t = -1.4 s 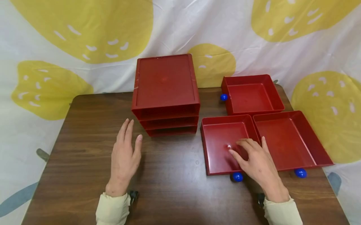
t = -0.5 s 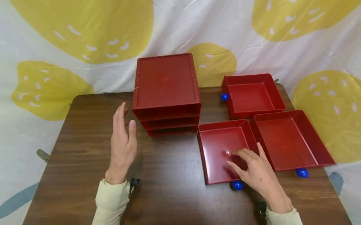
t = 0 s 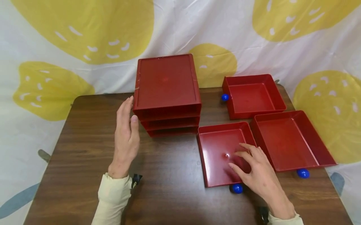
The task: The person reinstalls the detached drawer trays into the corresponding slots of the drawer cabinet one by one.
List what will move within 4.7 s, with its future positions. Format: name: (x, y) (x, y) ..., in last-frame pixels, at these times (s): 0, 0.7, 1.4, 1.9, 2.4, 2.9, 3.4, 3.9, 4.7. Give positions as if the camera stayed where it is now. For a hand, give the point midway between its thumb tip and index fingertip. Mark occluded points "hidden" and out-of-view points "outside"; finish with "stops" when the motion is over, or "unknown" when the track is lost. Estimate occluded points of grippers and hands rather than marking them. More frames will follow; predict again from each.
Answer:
red drawer tray with blue knob: (228, 154) (228, 154) (228, 154) (227, 155) (225, 161) (215, 161) (206, 158) (195, 160) (186, 160)
right hand: (231, 159) (243, 161) (242, 182) (241, 180) (241, 187) (234, 186) (226, 185) (217, 184) (206, 181)

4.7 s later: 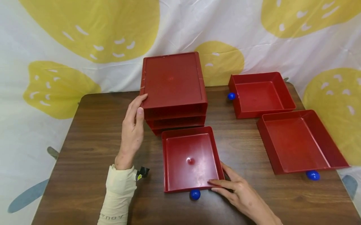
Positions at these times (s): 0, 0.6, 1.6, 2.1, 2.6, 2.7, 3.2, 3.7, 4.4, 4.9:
red drawer tray with blue knob: (191, 159) (184, 160) (182, 156) (181, 153) (180, 151) (180, 151) (180, 149) (180, 147) (180, 146) (179, 144)
right hand: (211, 181) (205, 181) (202, 177) (200, 171) (199, 169) (199, 169) (199, 167) (198, 165) (198, 161) (197, 158)

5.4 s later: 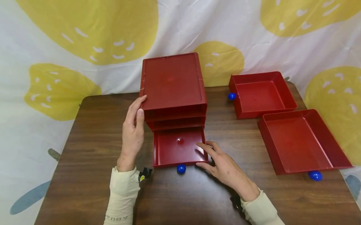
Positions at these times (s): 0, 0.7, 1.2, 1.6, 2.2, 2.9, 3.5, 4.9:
red drawer tray with blue knob: (180, 144) (179, 143) (179, 142) (179, 141) (179, 140) (180, 139) (180, 138) (180, 135)
right hand: (197, 151) (199, 144) (200, 142) (200, 141) (200, 139) (200, 133) (200, 130) (198, 123)

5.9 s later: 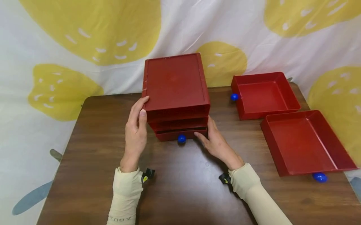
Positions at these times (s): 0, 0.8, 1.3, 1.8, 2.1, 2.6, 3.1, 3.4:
right hand: (200, 121) (201, 120) (201, 119) (201, 119) (201, 121) (203, 124) (212, 124) (221, 121)

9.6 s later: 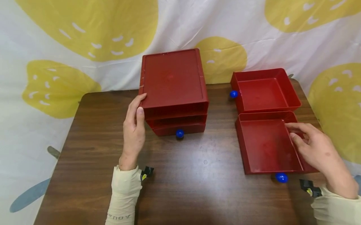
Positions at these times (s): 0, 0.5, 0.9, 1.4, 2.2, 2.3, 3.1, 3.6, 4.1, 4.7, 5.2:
red drawer tray with blue knob: (274, 142) (274, 142) (274, 143) (263, 143) (255, 143) (255, 143) (255, 143) (256, 143) (251, 141) stops
right hand: (283, 128) (289, 132) (288, 140) (278, 142) (269, 145) (268, 145) (267, 161) (266, 166) (264, 168) stops

